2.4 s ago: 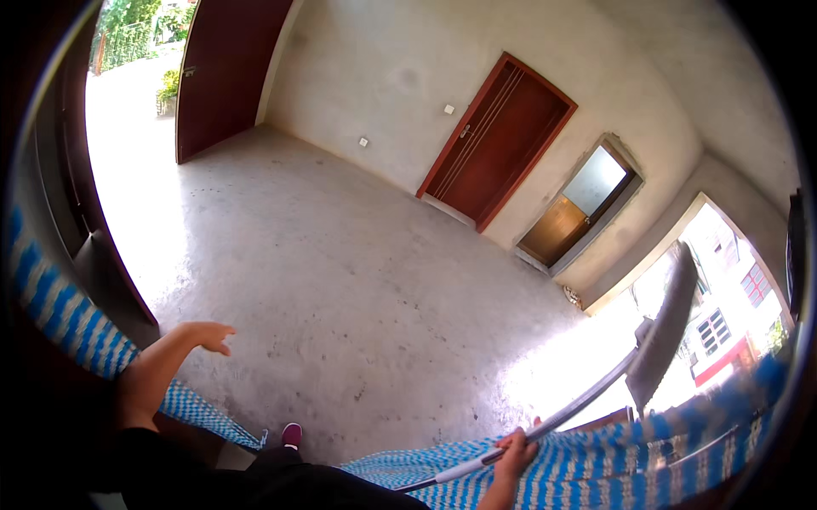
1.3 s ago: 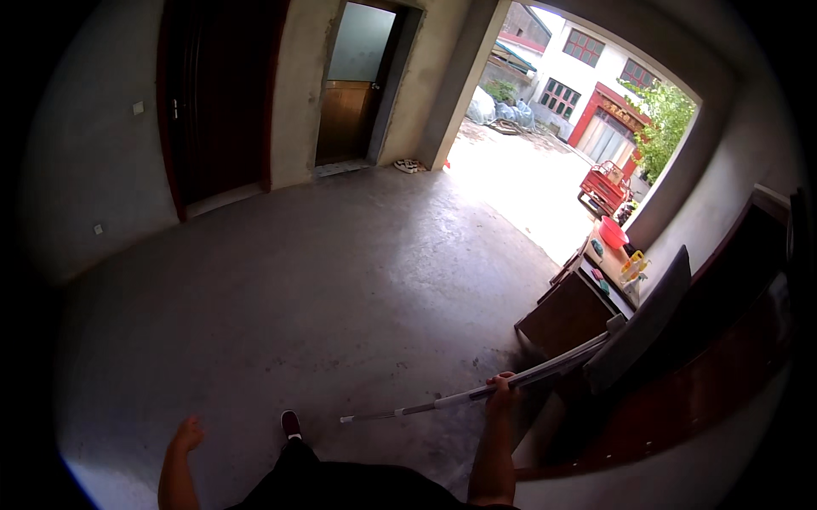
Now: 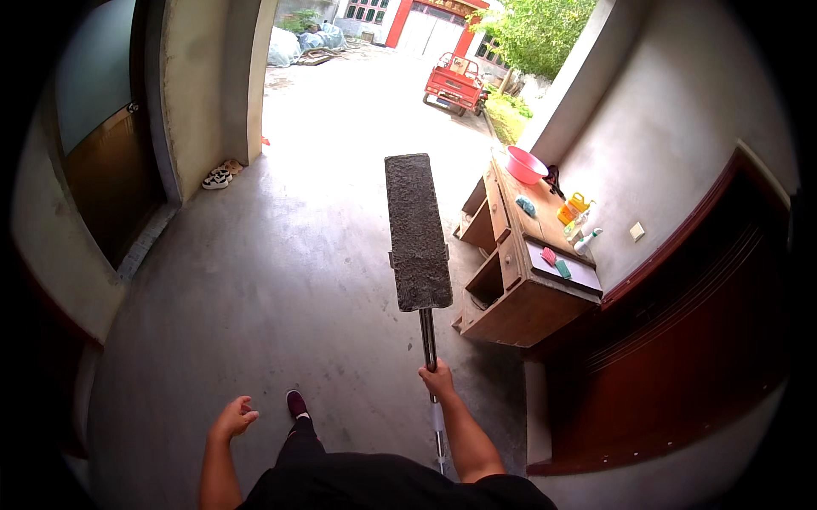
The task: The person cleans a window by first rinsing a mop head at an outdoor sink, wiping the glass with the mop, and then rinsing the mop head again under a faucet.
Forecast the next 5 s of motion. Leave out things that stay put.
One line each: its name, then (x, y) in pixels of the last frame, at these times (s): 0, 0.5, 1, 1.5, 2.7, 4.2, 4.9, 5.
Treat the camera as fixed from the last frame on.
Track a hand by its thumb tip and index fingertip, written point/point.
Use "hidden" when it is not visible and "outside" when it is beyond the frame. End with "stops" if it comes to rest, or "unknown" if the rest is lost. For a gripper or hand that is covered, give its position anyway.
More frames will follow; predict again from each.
flat mop with grey pad: (417, 242) (414, 196) (438, 167) (441, 159) (456, 132) (350, 83) (316, 74) (307, 73)
light blue cloth: (526, 205) (526, 205) (526, 205) (526, 205) (519, 205) (369, 97) (332, 81) (324, 80)
left hand: (258, 416)/(248, 399) (291, 250)/(289, 240) (328, 208)/(324, 205) (387, 166)/(388, 165) (450, 133)/(456, 142) (336, 104)/(331, 108) (297, 108)/(294, 111) (294, 124)/(293, 127)
right hand: (421, 370)/(426, 371) (411, 294)/(415, 296) (431, 236)/(435, 241) (440, 207)/(444, 212) (530, 220)/(542, 222) (371, 103)/(373, 104) (334, 86)/(334, 86) (326, 84)/(326, 84)

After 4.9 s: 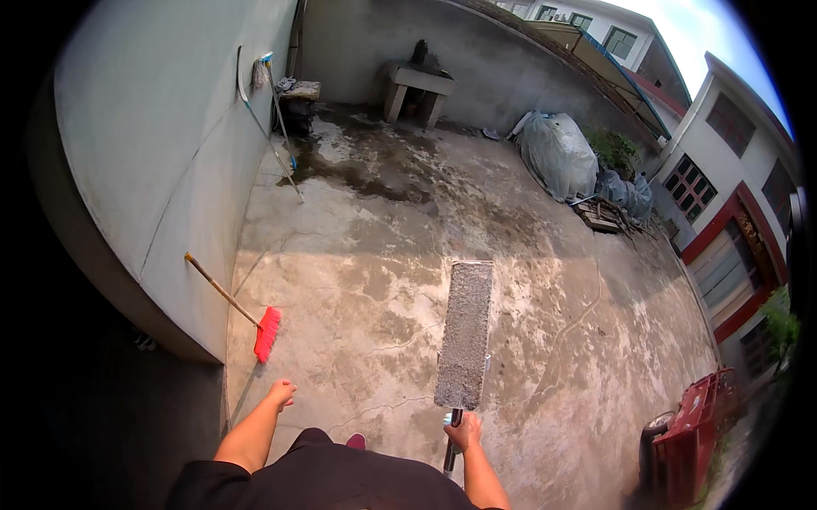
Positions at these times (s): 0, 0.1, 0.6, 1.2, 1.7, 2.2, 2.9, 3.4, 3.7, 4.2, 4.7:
flat mop with grey pad: (465, 338) (461, 303) (450, 228) (458, 173) (451, 145) (451, 106) (438, 71) (418, 81) (418, 85) (422, 67) (415, 88)
light blue cloth: (448, 418) (448, 385) (461, 288) (472, 213) (465, 172) (463, 126) (456, 83) (443, 91) (436, 85) (422, 76) (406, 74)
left hand: (295, 387)/(291, 383) (261, 404)/(259, 404) (324, 265)/(321, 266) (345, 260)/(344, 266) (395, 152)/(390, 154) (395, 152)/(391, 154) (421, 77)/(418, 77) (417, 64)/(413, 62) (421, 53)/(418, 50) (424, 44)/(420, 44) (425, 43)/(421, 46)
right hand: (445, 425)/(454, 420) (450, 392)/(456, 387) (460, 291)/(466, 291) (472, 213)/(475, 216) (466, 171)/(470, 175) (465, 125)/(468, 127) (457, 83)/(458, 83) (439, 88)/(439, 89) (439, 91)/(440, 91) (423, 70)/(422, 70) (428, 93)/(425, 91)

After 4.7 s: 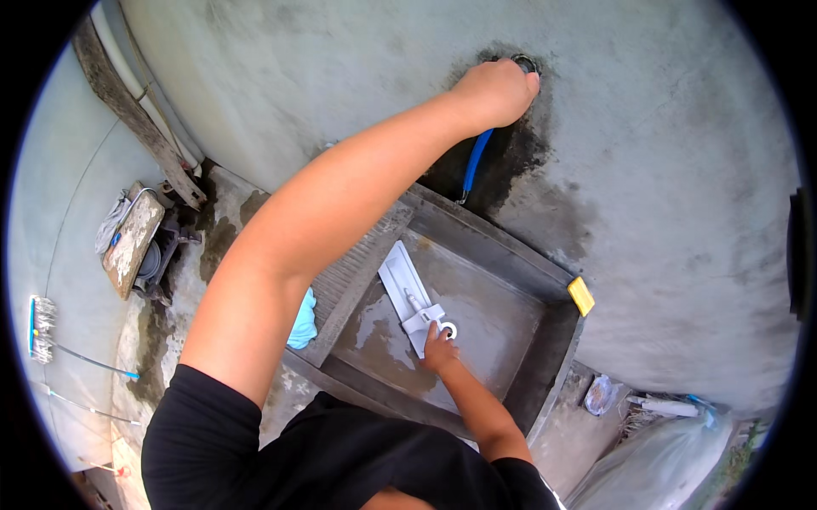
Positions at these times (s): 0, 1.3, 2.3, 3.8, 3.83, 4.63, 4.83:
flat mop with grey pad: (410, 296) (451, 277) (442, 251) (444, 259) (444, 259) (428, 258) (437, 260)
chrome faucet knob: (523, 70) (511, 82) stops
left hand: (538, 77)/(505, 97) (454, 276)/(449, 257) (492, 251)/(476, 233) (454, 245)/(447, 235) (460, 249)/(453, 237) (470, 261)/(466, 246) (469, 254)/(466, 242)
right hand: (421, 364)/(438, 325) (489, 280)/(481, 283) (509, 249)/(510, 247) (478, 241)/(460, 238) (479, 242)/(461, 239) (473, 246)/(458, 244) (486, 254)/(474, 253)

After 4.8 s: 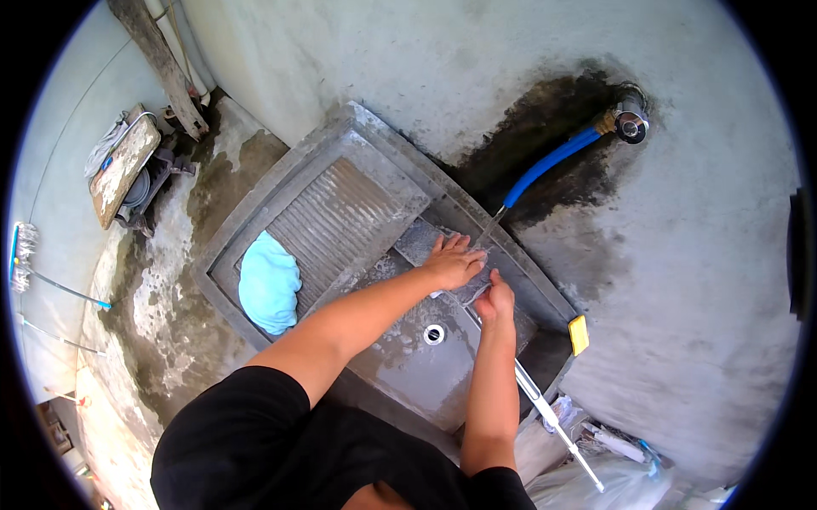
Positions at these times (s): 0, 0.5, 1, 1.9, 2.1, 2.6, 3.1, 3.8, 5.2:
flat mop with grey pad: (442, 259) (487, 299) (484, 296) (479, 288) (473, 279) (435, 246) (442, 251) (439, 248) (490, 304)
left hand: (479, 264)/(478, 248) (491, 279)/(482, 260) (490, 280)/(479, 255) (476, 263)/(462, 242) (472, 257)/(456, 239) (481, 261)/(485, 245) (484, 271)/(481, 248) (486, 264)/(479, 246) (469, 246)/(459, 231)
right hand: (497, 268)/(484, 263) (545, 311)/(529, 306) (542, 310)/(528, 306) (538, 304)/(523, 300) (523, 284)/(507, 281) (497, 247)/(478, 243) (503, 254)/(474, 246) (495, 252)/(470, 244) (564, 324)/(542, 314)

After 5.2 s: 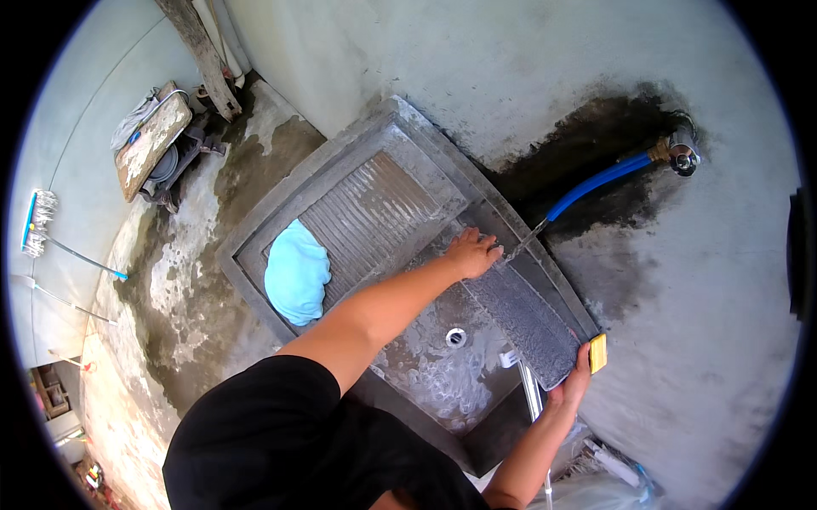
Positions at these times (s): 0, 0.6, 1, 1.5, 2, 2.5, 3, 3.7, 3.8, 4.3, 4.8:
flat mop with grey pad: (517, 312) (473, 261) (463, 251) (460, 252) (499, 281) (484, 278) (467, 253) (496, 284) (507, 297) (480, 274) (464, 256)
left hand: (502, 252)/(493, 236) (501, 267)/(496, 244) (504, 267)/(506, 250) (500, 265)/(498, 247) (506, 265)/(505, 245) (525, 298)/(520, 272) (511, 276)/(508, 253) (505, 263)/(502, 243) (501, 255)/(497, 237) (532, 309)/(532, 281) (504, 279)/(501, 255)
right hand: (588, 341)/(568, 328) (522, 261)/(502, 254) (522, 262)/(499, 248) (521, 261)/(496, 248) (541, 294)/(536, 286) (550, 303)/(538, 294) (530, 257)/(499, 246) (544, 293)/(529, 284) (565, 319)/(550, 308) (546, 297)/(530, 289) (514, 260)/(493, 253)

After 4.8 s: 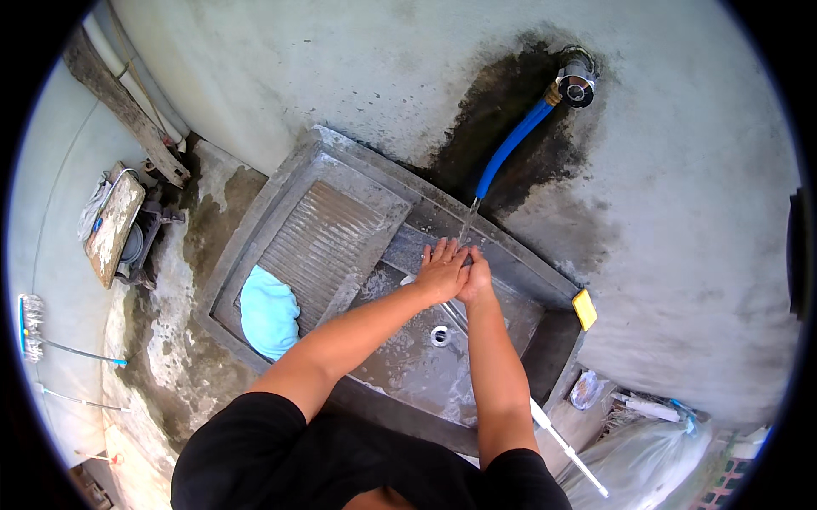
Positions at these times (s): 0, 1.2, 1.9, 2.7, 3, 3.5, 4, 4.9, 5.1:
flat mop with grey pad: (421, 256) (440, 268) (445, 268) (500, 306) (506, 299) (467, 269) (422, 247) (428, 250) (463, 265)
left hand: (465, 266)/(457, 245) (490, 278)/(485, 254) (448, 247)/(443, 231) (446, 236)/(436, 242) (455, 239)/(434, 233) (449, 233)/(441, 211) (462, 243)/(458, 225) (463, 243)/(451, 226) (452, 234)/(440, 218)
right hand: (471, 246)/(449, 246) (510, 270)/(490, 266) (489, 252)/(471, 254) (584, 316)/(558, 310) (583, 310)/(558, 305) (531, 257)/(510, 258) (474, 218)/(455, 221) (476, 243)/(471, 239) (510, 265)/(504, 256)

